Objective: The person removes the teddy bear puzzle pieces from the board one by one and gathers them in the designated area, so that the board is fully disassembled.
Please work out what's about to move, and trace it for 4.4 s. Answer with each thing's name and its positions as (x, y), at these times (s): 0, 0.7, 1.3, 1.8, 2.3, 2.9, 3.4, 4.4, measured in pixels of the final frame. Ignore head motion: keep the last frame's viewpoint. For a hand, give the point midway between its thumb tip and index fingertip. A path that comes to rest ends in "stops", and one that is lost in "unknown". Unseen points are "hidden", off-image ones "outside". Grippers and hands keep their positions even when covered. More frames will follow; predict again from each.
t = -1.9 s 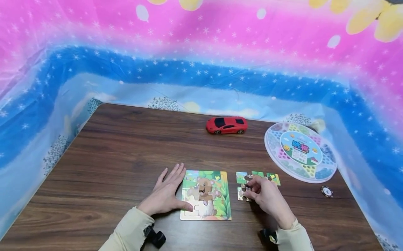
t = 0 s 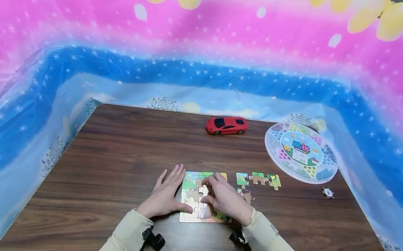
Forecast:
brown puzzle piece with bear's chest: (204, 193) (204, 193) (204, 194) (205, 193) (226, 183) (264, 191) (262, 198) (261, 197)
right hand: (198, 188) (197, 188) (196, 191) (197, 189) (217, 176) (256, 183) (254, 187) (253, 188)

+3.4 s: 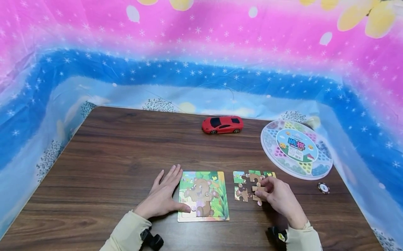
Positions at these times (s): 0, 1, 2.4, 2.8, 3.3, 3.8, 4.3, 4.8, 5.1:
puzzle piece with bear's paw and leaves: (215, 195) (215, 195) (215, 195) (216, 193) (245, 180) (247, 181) (221, 188) (233, 180) (229, 184)
green leafy corner puzzle piece: (217, 208) (217, 208) (217, 208) (217, 208) (247, 193) (246, 195) (220, 202) (232, 194) (229, 198)
puzzle piece with bear's feet: (203, 210) (203, 210) (203, 210) (203, 209) (232, 194) (235, 199) (231, 210) stops
right hand: (251, 185) (250, 186) (212, 189) (213, 191) (239, 176) (242, 176) (222, 181) (229, 176) (229, 179)

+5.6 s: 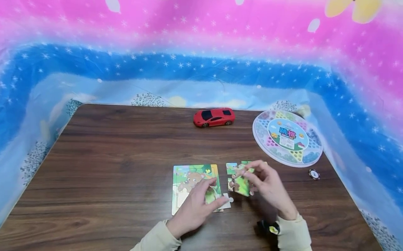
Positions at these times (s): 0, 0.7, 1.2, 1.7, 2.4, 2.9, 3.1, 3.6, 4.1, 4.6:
puzzle piece with bear's paw and leaves: (244, 172) (227, 183) (272, 182) (269, 184) stops
green leafy corner puzzle piece: (242, 186) (224, 198) (201, 182) (198, 180) (191, 178) stops
puzzle piece with bear's feet: (225, 202) (225, 202) (225, 202) (225, 202) (222, 202) (202, 196) (204, 196) (204, 196) (200, 200) (198, 202)
left hand: (218, 188) (215, 193) (196, 180) (193, 178) (184, 176) stops
right hand: (239, 170) (229, 178) (266, 171) (267, 174) (211, 200) (200, 190) (202, 191) (204, 188) (202, 192) (198, 194)

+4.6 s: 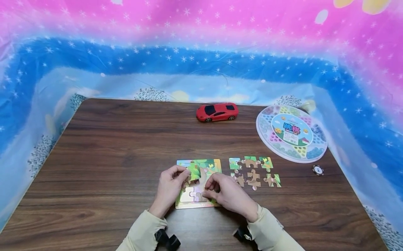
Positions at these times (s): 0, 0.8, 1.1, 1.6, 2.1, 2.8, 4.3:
green leafy corner puzzle piece: (193, 173) (203, 180) (203, 182) hidden hidden hidden hidden
puzzle piece with bear's feet: (200, 196) (201, 196) (201, 196) (195, 193) (198, 197) (205, 184) hidden
yellow-green corner puzzle piece: (186, 195) (186, 195) (186, 195) (186, 191) (191, 187) (237, 181) hidden
left hand: (187, 170) (194, 175) (188, 179) (186, 183) (188, 185) (199, 184) unknown
right hand: (201, 188) (197, 171) (195, 175) (185, 188) (190, 177) (231, 172) unknown

